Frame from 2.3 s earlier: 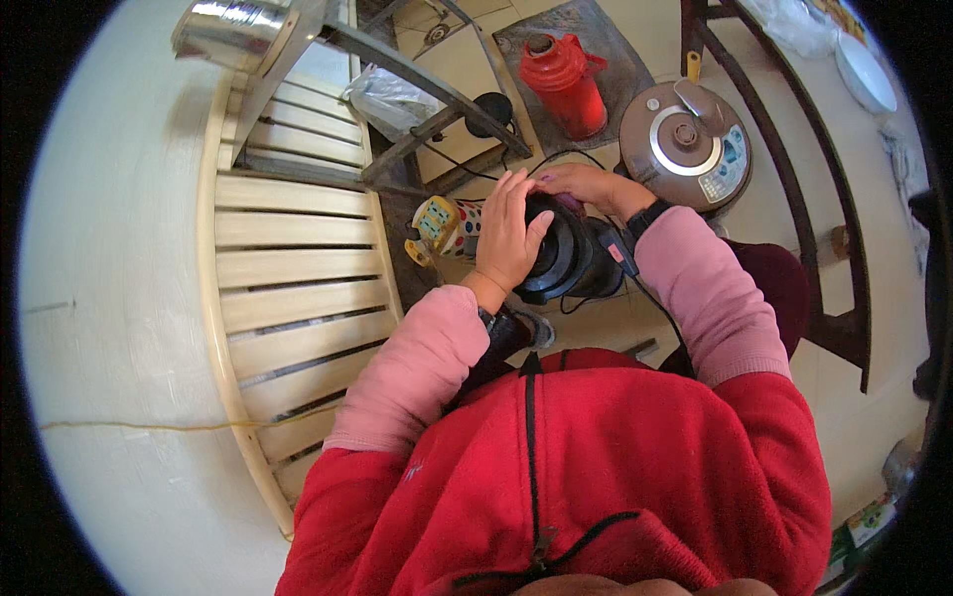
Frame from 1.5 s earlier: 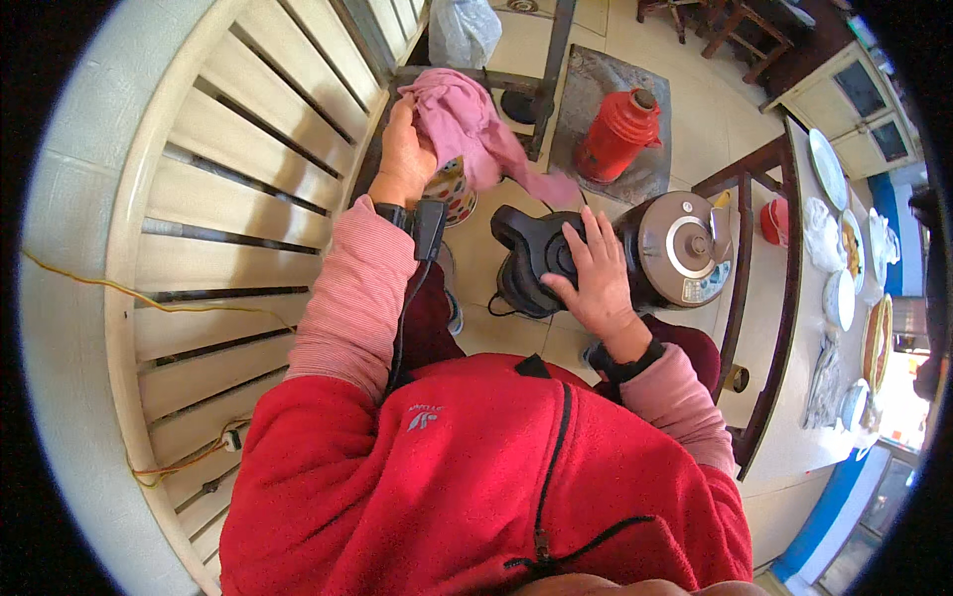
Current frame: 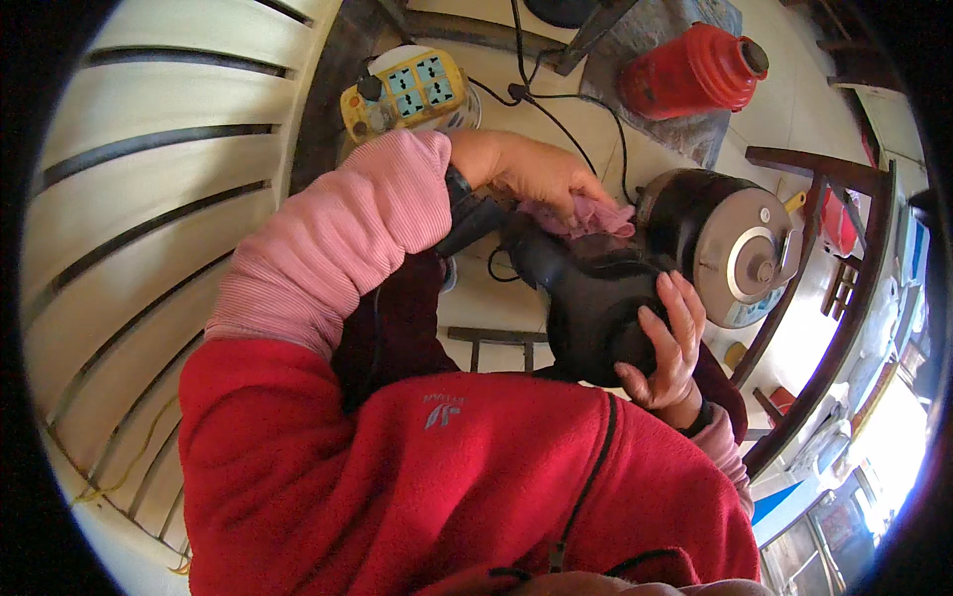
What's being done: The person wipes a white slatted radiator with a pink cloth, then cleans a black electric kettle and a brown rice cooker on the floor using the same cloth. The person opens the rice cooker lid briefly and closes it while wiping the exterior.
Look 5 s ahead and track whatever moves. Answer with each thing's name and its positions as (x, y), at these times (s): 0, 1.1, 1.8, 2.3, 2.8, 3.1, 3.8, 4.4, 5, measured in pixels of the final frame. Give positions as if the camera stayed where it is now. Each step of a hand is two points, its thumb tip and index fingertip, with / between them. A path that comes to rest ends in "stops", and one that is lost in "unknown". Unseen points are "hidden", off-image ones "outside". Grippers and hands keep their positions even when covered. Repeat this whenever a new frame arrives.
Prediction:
pink cloth: (588, 221) (555, 212) (513, 246) (506, 235) (522, 295) (594, 389) (740, 328) (568, 284) (549, 265)
black kettle-style blender: (599, 305) (603, 355) (595, 336) (599, 350) (590, 373) (584, 396) (627, 438) (578, 253) (564, 264)
left hand: (566, 238)/(612, 224) (517, 243)/(554, 220) (535, 218)/(541, 211) (506, 228)/(519, 217) (526, 294)/(549, 274) (591, 401)/(640, 356) (762, 412)/(822, 371) (505, 233)/(551, 198) (482, 228)/(518, 200)
right hand: (616, 363)/(642, 309) (609, 312)/(638, 276) (614, 324)/(641, 285) (612, 318)/(639, 278) (615, 306)/(643, 271) (631, 296)/(652, 250) (784, 335)/(794, 304) (578, 263)/(592, 243) (570, 265)/(564, 253)

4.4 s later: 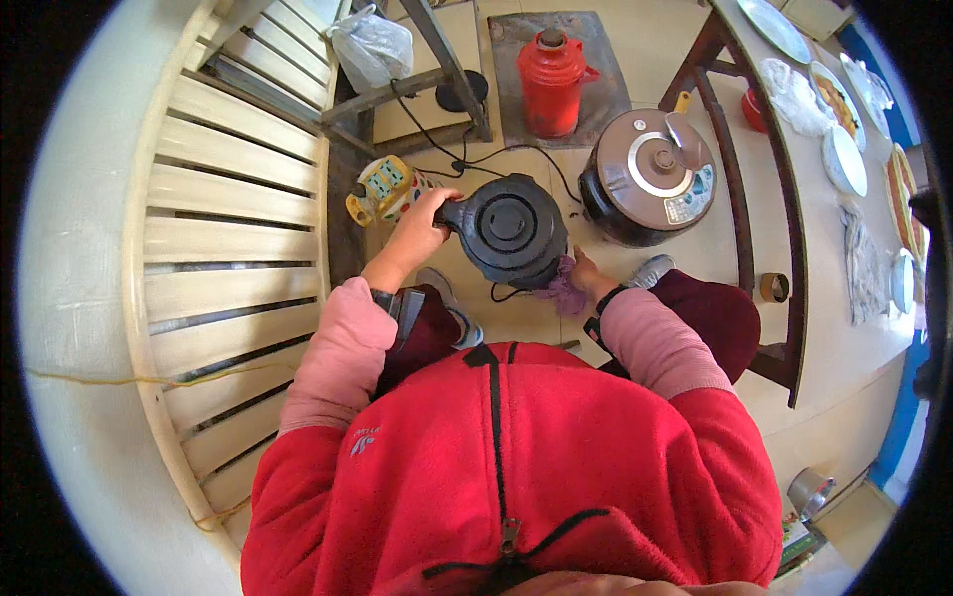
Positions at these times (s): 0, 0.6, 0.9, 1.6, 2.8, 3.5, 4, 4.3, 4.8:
pink cloth: (563, 289) (536, 278) (522, 272) (620, 172) (570, 249) (555, 174) (565, 247) (553, 189) (548, 291)
black kettle-style blender: (512, 231) (495, 235) (448, 212) stops
left hand: (445, 229)/(457, 194) (427, 229)/(435, 202) (389, 217)/(392, 189) (351, 223)/(346, 195) (347, 334)/(353, 316) (341, 347)/(344, 331) (343, 352)/(347, 336) (343, 349)/(346, 332) (352, 358)/(355, 341)
right hand: (558, 266)/(568, 249) (552, 269)/(548, 267) (513, 241)/(506, 233) (661, 173)/(653, 155) (556, 276)/(555, 251) (537, 178)/(548, 162) (553, 274)/(556, 241) (542, 218)/(541, 193) (552, 321)/(535, 306)

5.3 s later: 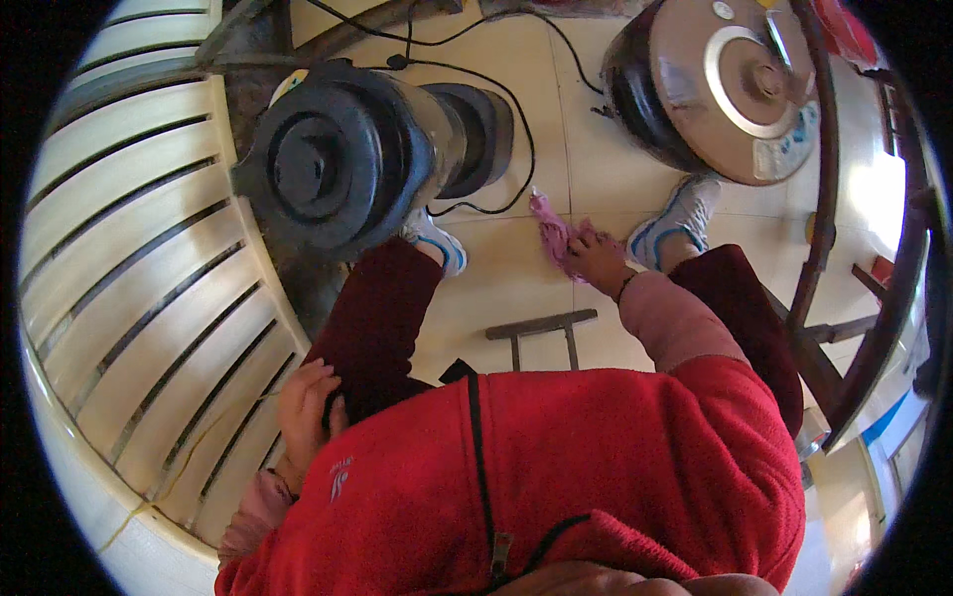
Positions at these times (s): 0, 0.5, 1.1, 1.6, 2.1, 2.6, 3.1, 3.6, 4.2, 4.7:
pink cloth: (566, 241) (600, 209) (845, 227) (855, 251) (848, 251) (829, 249) (740, 254) (640, 191) (593, 142) (604, 137)
dark rice cooker body: (658, 97) (658, 97) (658, 97) (658, 97) (658, 97) (658, 97) (658, 97) (658, 97) (675, 105) (673, 104)
left hand: (335, 403)/(331, 385) (388, 348)/(382, 336) (557, 210)/(539, 187) (612, 90)/(592, 88) (604, 71)/(607, 80) (608, 67)/(608, 79) (628, 97)/(615, 101) (629, 141)/(644, 142) (601, 122)/(569, 65) (619, 115)/(597, 63)
right hand: (575, 267)/(566, 255) (601, 195)/(605, 180) (889, 241)/(879, 229) (892, 266)/(882, 263) (882, 266)/(876, 265) (870, 249)/(861, 229) (770, 219)/(761, 196) (774, 154)/(759, 137) (789, 114)/(762, 98) (778, 119)/(752, 105)

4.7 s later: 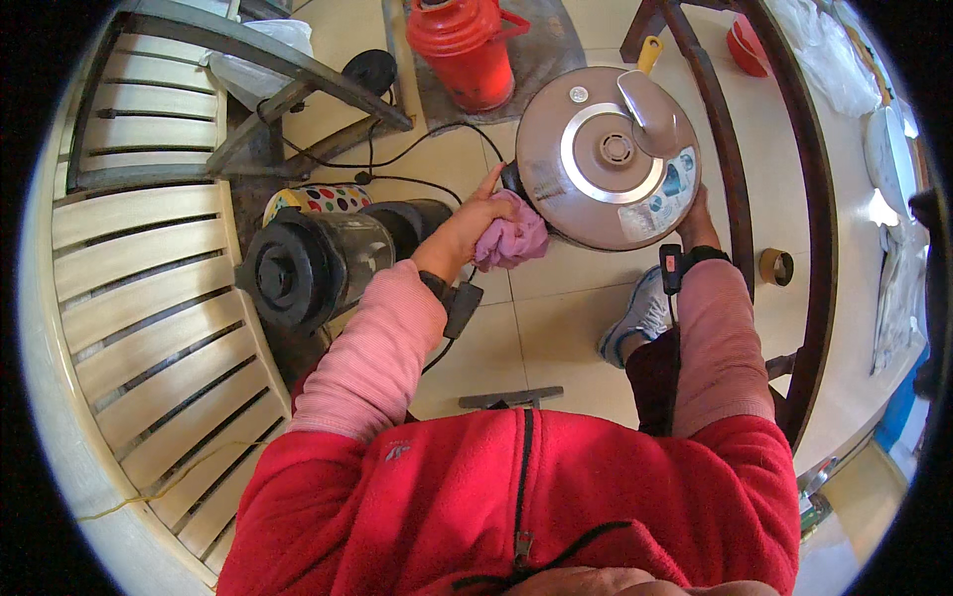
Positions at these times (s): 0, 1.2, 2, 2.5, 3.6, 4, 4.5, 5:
pink cloth: (509, 232) (633, 347) (758, 267) (747, 261) stops
brown rice cooker lid: (608, 156) (608, 156) (528, 191) (467, 194) (489, 190) (498, 190) (541, 196) (549, 191)
dark rice cooker body: (593, 185) (558, 189) stops
left hand: (514, 213)/(504, 167) (630, 321)/(640, 295) (555, 168)/(552, 116) (420, 176)/(407, 139) (459, 171)/(442, 133) (472, 167)/(456, 131) (559, 164)/(549, 133) (586, 174)/(588, 141)
right hand: (696, 170)/(671, 164) (625, 348)/(645, 286) (793, 259)/(796, 236) (780, 254)/(782, 229) (780, 255)/(783, 239) (782, 259)/(785, 240) (778, 259)/(783, 234) (778, 259)/(784, 233)

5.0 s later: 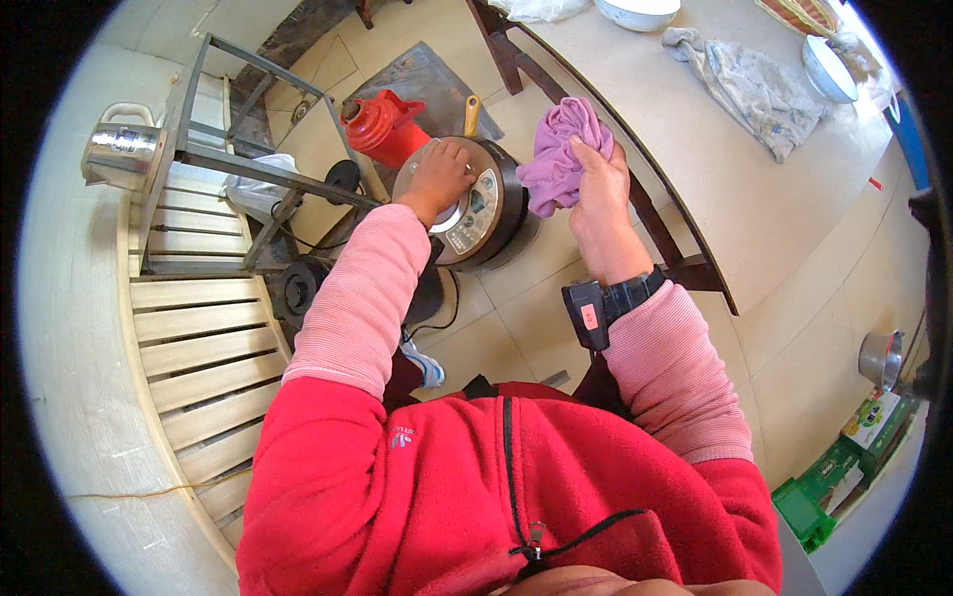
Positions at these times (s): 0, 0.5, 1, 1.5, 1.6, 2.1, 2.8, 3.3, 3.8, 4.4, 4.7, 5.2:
pink cloth: (563, 153) (549, 165) (517, 191) (502, 180) (498, 185) (478, 219) (458, 234) (454, 233) (486, 292) (466, 274) (456, 266) (462, 270)
left hand: (471, 178)/(463, 157) (428, 255)/(417, 218) (459, 284)/(456, 246) (462, 288)/(457, 250) (463, 289)/(457, 251) (463, 290)/(458, 250) (457, 293)/(459, 277) (446, 299)/(448, 290) (458, 283)/(460, 264) (445, 258)/(450, 243) (429, 261)/(439, 254) (438, 272)/(445, 265)
right hand: (573, 136)/(585, 121) (555, 145)/(568, 130) (514, 183)/(525, 155) (508, 209)/(495, 182) (506, 213)/(491, 189) (490, 245)/(466, 230) (470, 253)/(448, 239) (463, 251)/(441, 240) (470, 257)/(474, 256) (455, 236)/(459, 242) (454, 231)/(466, 233) (460, 226)/(470, 220)

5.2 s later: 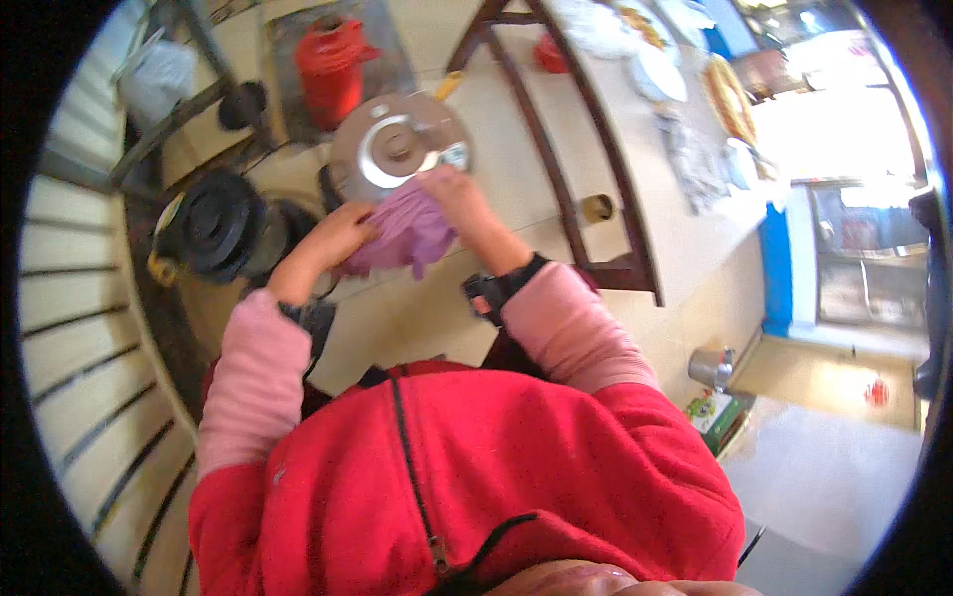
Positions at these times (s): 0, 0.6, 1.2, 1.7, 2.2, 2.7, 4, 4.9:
pink cloth: (402, 231) (366, 217) (373, 228) (366, 220) (371, 228) (363, 225) (349, 170) (342, 159)
left hand: (377, 228)/(378, 222) (339, 175)/(358, 177) (375, 194)/(407, 206) (344, 170)/(380, 167) (377, 208)/(366, 203) (353, 204)/(361, 205) (378, 176)/(374, 144) (355, 173)/(363, 143)
right hand: (417, 185)/(422, 182) (392, 207)/(386, 202) (395, 228)/(378, 207) (402, 214)/(404, 205) (377, 242)/(385, 215) (379, 259)/(374, 237) (416, 183)/(394, 148) (417, 181)/(391, 149)

